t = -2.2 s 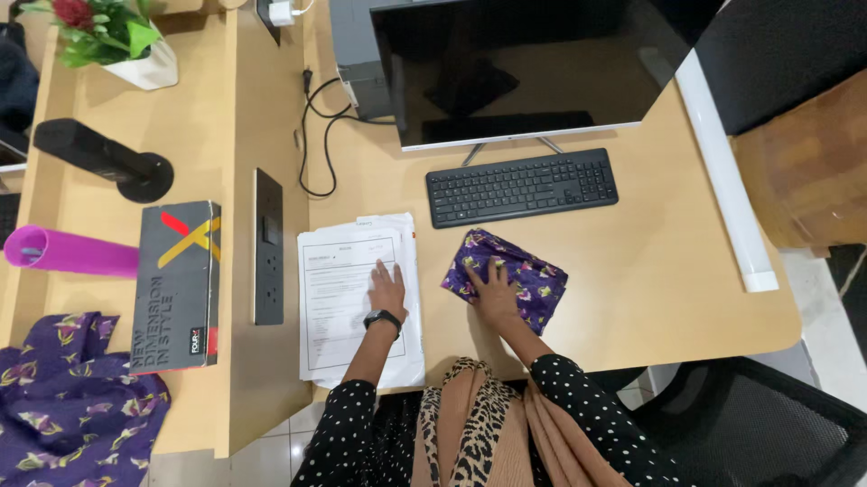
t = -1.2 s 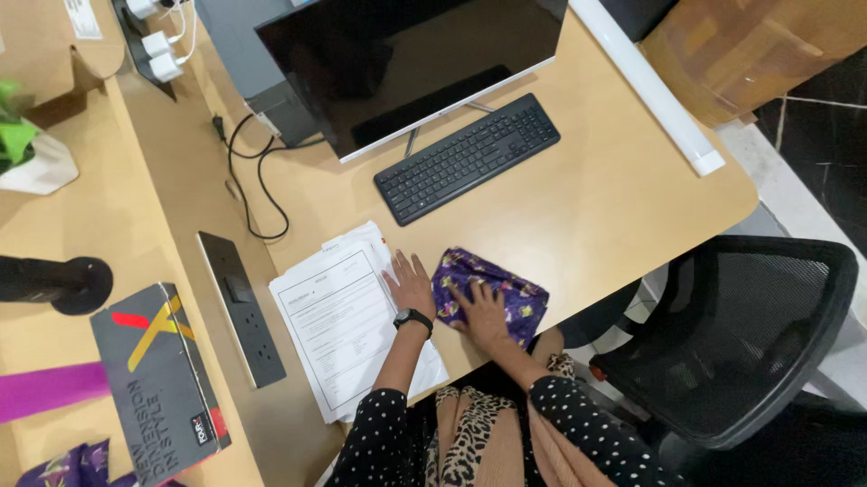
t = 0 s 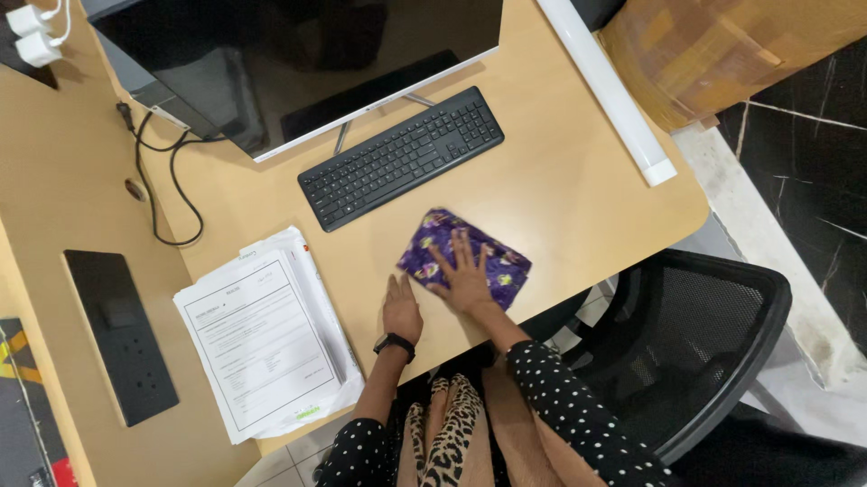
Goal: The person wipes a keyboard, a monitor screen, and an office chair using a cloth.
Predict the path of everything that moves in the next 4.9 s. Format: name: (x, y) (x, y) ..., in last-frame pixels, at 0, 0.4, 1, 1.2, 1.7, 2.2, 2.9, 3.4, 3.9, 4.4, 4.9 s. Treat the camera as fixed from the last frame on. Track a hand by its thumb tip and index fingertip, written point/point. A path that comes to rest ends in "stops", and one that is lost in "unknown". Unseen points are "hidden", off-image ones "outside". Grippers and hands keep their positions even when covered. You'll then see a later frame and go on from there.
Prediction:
purple floral cloth: (465, 260) (506, 223) (441, 235) (449, 223) (481, 198) (484, 200) (497, 262) (345, 289) (400, 259) (332, 262) (442, 225)
black keyboard: (401, 158) (401, 158) (401, 158) (401, 158) (402, 152) (412, 173) (410, 226) (326, 333) (317, 367) (331, 339) (395, 292)
left hand: (415, 304)/(402, 272) (426, 275)/(411, 249) (404, 264)/(376, 249) (372, 251)/(336, 241) (347, 203)/(304, 160) (369, 234)/(329, 204) (377, 283)/(363, 277) (289, 352)/(271, 344) (304, 371)/(286, 334) (309, 322)/(277, 290) (394, 292)/(344, 282)
right hand: (428, 286)/(434, 244) (468, 240)/(479, 203) (413, 256)/(416, 217) (425, 234)/(415, 212) (459, 198)/(456, 180) (462, 197)/(459, 181) (494, 244)/(497, 236) (365, 291)/(350, 276) (419, 253)/(407, 246) (359, 273)/(350, 249) (428, 241)/(414, 242)

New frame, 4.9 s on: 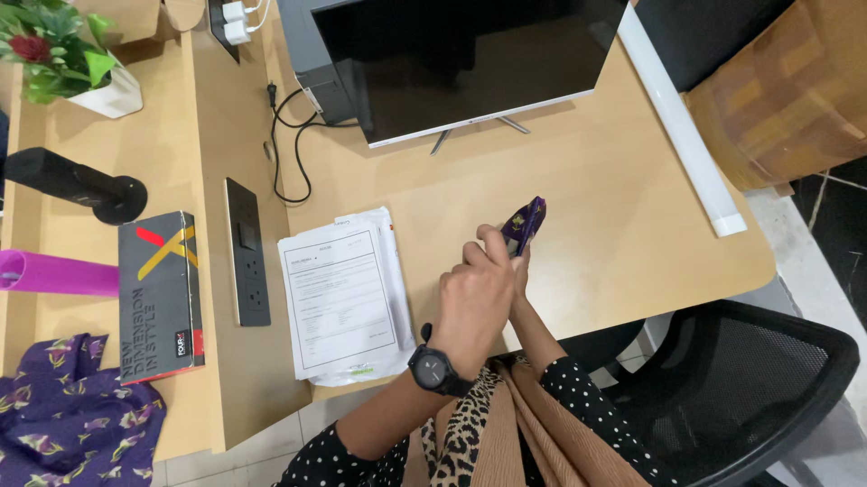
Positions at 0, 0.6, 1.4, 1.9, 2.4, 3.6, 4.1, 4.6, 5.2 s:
purple floral cloth: (524, 226) (522, 206) (450, 236) (441, 226) (447, 228) (437, 219) (443, 216) (495, 245) (453, 210)
black keyboard: (504, 257) (510, 260) (462, 260) (433, 260) (403, 260) (403, 258) (425, 263) (431, 261) (466, 265)
left hand: (511, 252)/(476, 236) (515, 271)/(508, 244) (487, 251)/(452, 252) (441, 247)/(400, 249) (405, 236)/(358, 244) (382, 201)/(345, 212) (401, 199)/(368, 209) (404, 202)/(371, 216) (426, 217)/(388, 216)
right hand: (509, 238)/(496, 237) (478, 298)/(478, 295) (453, 259)/(469, 246) (439, 235)/(444, 241) (464, 220)/(446, 233) (461, 225)/(445, 244) (432, 256)/(433, 239) (494, 255)/(497, 258) (439, 238)/(448, 218)

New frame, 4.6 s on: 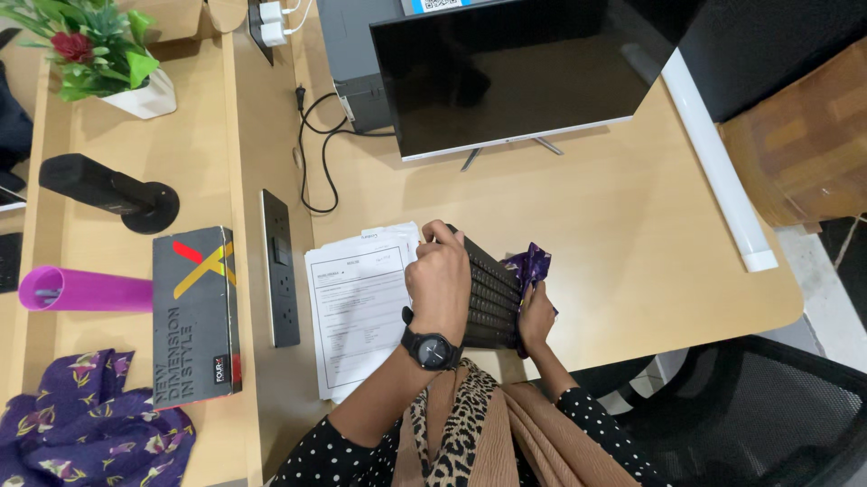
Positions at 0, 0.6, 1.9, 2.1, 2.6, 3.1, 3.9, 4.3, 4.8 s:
purple floral cloth: (531, 273) (503, 242) (556, 284) (571, 304) (521, 243) (506, 243) (508, 211) (527, 283) (499, 229)
black keyboard: (485, 295) (518, 301) (511, 295) (524, 297) (495, 257) (461, 265) (472, 229) (497, 270) (476, 267)
left hand: (458, 232)/(424, 244) (476, 247)/(439, 244) (491, 231)/(460, 236) (501, 233)/(471, 238) (489, 199)/(467, 210) (432, 223)/(424, 172) (463, 232)/(453, 185) (452, 230)/(447, 186) (476, 213)/(458, 186)
right hand: (529, 284)/(532, 287) (487, 269)/(497, 249) (544, 300)/(546, 295) (562, 313)/(567, 314) (510, 250)/(509, 247) (499, 257)/(504, 250) (478, 243)/(495, 228) (524, 285)/(527, 284) (493, 258)/(515, 232)

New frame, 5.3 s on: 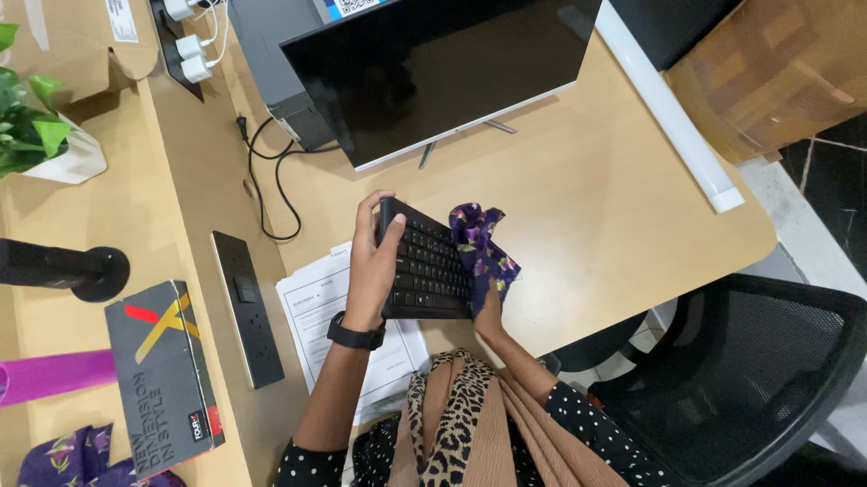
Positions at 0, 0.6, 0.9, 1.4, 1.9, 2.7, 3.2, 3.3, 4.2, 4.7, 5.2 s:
purple floral cloth: (481, 252) (425, 245) (438, 262) (518, 239) (498, 247) (434, 263) (496, 233) (506, 232) (457, 239) (489, 230) (488, 245)
black keyboard: (425, 265) (464, 276) (480, 265) (463, 259) (466, 270) (465, 267) (449, 265) (453, 265) (440, 271) (442, 279) (462, 269)
left hand: (400, 222)/(393, 197) (404, 227)/(395, 207) (396, 228)/(396, 209) (401, 230)/(392, 213) (458, 282)/(427, 261) (433, 284)/(429, 267) (441, 265)/(413, 256) (440, 265)/(411, 257) (447, 282)/(421, 276) (427, 299)/(401, 277) (461, 296)/(448, 264)
right hand: (475, 280)/(476, 261) (429, 293)/(440, 250) (441, 317)/(443, 271) (527, 272)/(529, 248) (515, 278)/(515, 271) (435, 273)/(451, 232) (499, 228)/(497, 235) (509, 227)/(504, 229) (460, 227)/(453, 219) (500, 211)/(498, 222) (506, 215)/(480, 214)

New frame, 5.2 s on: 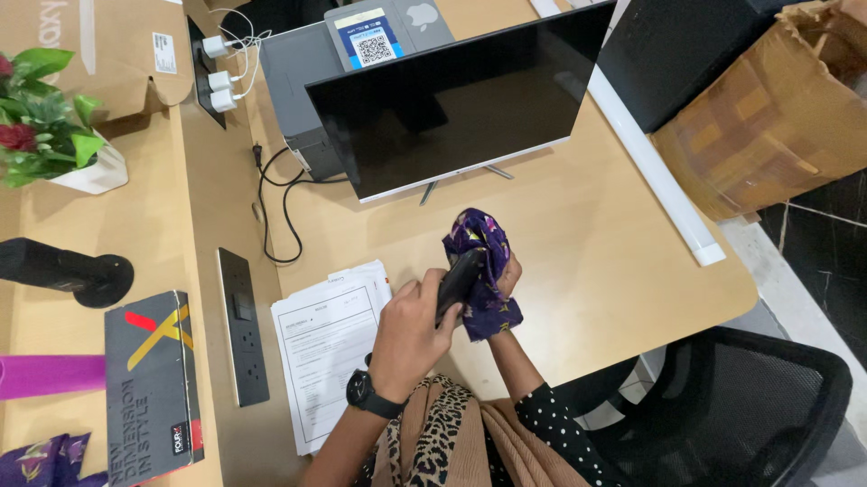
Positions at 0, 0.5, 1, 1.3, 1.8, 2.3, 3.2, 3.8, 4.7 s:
purple floral cloth: (484, 268) (490, 280) (521, 269) (487, 282) (520, 263) (524, 226) (434, 276) (455, 298) (470, 280)
black keyboard: (458, 281) hidden hidden hidden hidden (502, 258) (393, 264) (397, 269) (414, 265)
left hand: (456, 307)/(446, 277) (478, 316)/(464, 287) (493, 317)/(493, 308) (488, 320)/(485, 293) (504, 315)/(488, 279) (500, 305)/(492, 237) (405, 283)/(363, 241) (394, 287)/(358, 243) (386, 285)/(377, 239)
right hand: (501, 241)/(477, 239) (537, 252)/(521, 273) (578, 239)/(554, 239) (465, 300)/(488, 284) (509, 271)/(525, 254) (499, 259)/(502, 244) (425, 273)/(411, 264) (418, 272)/(410, 249) (458, 268)/(463, 251)

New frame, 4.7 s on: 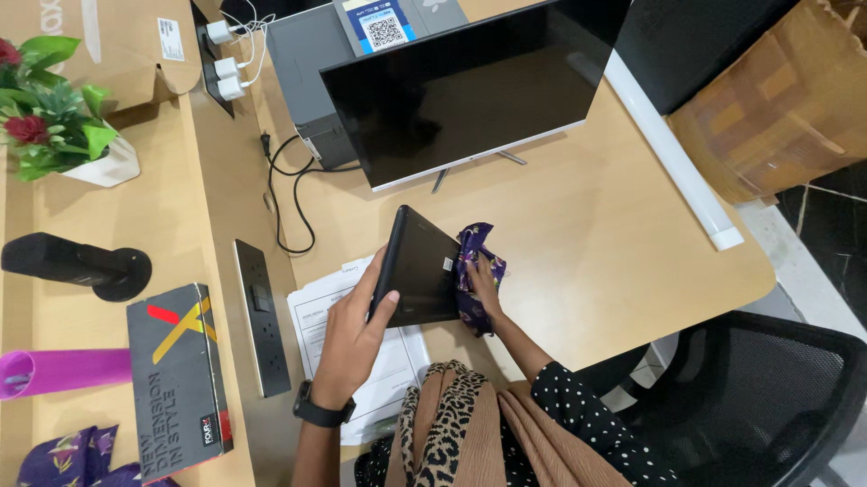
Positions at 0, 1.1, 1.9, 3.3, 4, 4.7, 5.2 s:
purple floral cloth: (478, 277) (457, 280) (452, 309) (457, 285) (488, 312) (474, 286) (491, 302)
black keyboard: (423, 271) (429, 267) (431, 288) (422, 308) (437, 310) (439, 285) (440, 305)
left hand: (394, 293)/(383, 245) (480, 296)/(435, 232) (439, 302)/(438, 250) (425, 311)/(430, 260) (430, 320)/(425, 265) (444, 291)/(427, 271) (430, 307)/(412, 279)
right hand: (466, 265)/(470, 247) (465, 299)/(448, 274) (441, 291)/(440, 259) (467, 254)/(447, 262) (470, 276)/(448, 274) (483, 227)/(461, 250) (468, 261)/(455, 284)

